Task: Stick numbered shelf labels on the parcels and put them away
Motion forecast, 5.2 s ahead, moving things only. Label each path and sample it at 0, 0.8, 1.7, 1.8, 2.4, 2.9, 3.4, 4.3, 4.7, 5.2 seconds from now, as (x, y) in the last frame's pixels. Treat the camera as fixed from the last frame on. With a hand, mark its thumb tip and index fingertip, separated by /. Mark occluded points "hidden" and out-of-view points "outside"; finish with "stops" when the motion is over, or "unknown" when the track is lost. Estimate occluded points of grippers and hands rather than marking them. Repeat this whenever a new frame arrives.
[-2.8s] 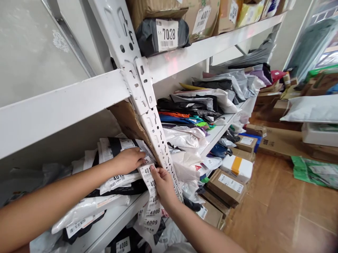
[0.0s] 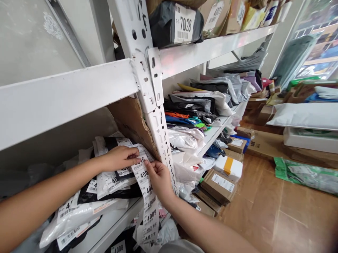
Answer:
strip of numbered labels: (149, 197) (154, 202) (223, 233) (239, 237) outside hidden hidden outside outside outside
left hand: (141, 160)/(134, 161) (143, 157)/(141, 157) (138, 157)/(150, 155) unknown
right hand: (145, 160)/(147, 171) (151, 174)/(161, 185) (217, 208)/(228, 225) (231, 213)/(242, 229) outside unknown

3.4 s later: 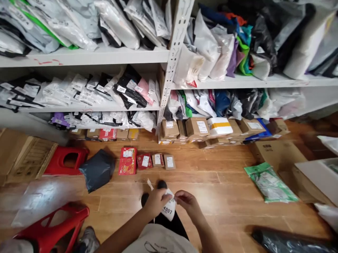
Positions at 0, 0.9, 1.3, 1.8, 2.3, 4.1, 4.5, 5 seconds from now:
strip of numbered labels: (168, 207) (134, 177) (132, 176) (130, 179) (132, 186) (148, 180) (146, 191) (146, 185)
left hand: (172, 196)/(167, 201) (134, 171)/(133, 174) (132, 172)/(132, 173) (128, 175)/(130, 177) (131, 182)/(131, 185) (150, 177)/(149, 178) (148, 188)/(147, 189) (148, 182)/(147, 182)
right hand: (175, 198)/(176, 196) (135, 171)/(136, 171) (133, 171)/(133, 171) (131, 174)/(132, 174) (133, 180)/(133, 180) (151, 172)/(151, 173) stops

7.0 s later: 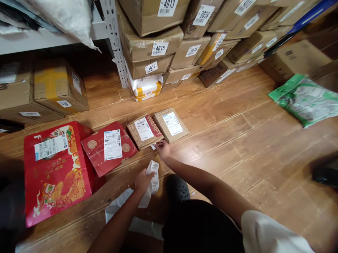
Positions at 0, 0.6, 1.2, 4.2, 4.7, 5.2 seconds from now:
strip of numbered labels: (152, 179) (155, 176) (161, 166) (126, 179) stops
large red gift box with gold pattern: (57, 170) (57, 170) (57, 170) (58, 170) (88, 144) (93, 99)
smaller dark red box: (109, 148) (109, 148) (109, 148) (116, 152) (129, 159) (143, 165)
left hand: (154, 172)/(151, 174) (155, 167)/(155, 167) (160, 156)/(159, 158) (58, 208)/(51, 192) (80, 173)/(82, 157) (98, 129)/(91, 115)
right hand: (154, 145)/(157, 143) (151, 149)/(152, 145) (162, 154)/(163, 154) (95, 167)/(98, 142) unknown

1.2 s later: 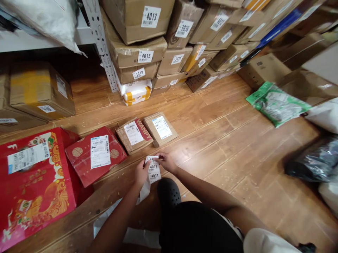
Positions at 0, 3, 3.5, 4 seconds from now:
strip of numbered labels: (153, 170) (115, 187) stops
large red gift box with gold pattern: (34, 184) (29, 184) (67, 152) (77, 104)
smaller dark red box: (96, 155) (104, 159) (119, 165) (133, 171)
left hand: (150, 160)/(150, 162) (36, 227)/(28, 209) (64, 184)/(66, 166) (85, 135)/(77, 120)
right hand: (153, 158)/(154, 159) (80, 177)/(85, 149) unknown

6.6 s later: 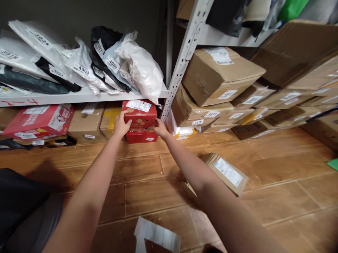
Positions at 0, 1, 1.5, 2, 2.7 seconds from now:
smaller dark red box: (139, 114) (149, 118) (148, 117) (141, 112) (138, 111)
small WANPY cardboard box: (191, 188) (191, 188) (191, 188) (191, 188) (198, 178)
small plain brown cardboard box: (228, 174) (228, 174) (228, 174) (223, 175) (218, 177)
left hand: (130, 122)/(128, 113) (165, 143)/(151, 125) (138, 130)/(129, 115) (145, 151)/(143, 142) (186, 197)/(174, 185)
right hand: (148, 127)/(152, 119) (166, 116)/(165, 117) (145, 132)/(165, 117) (155, 130)/(157, 118) (213, 195)/(233, 180)

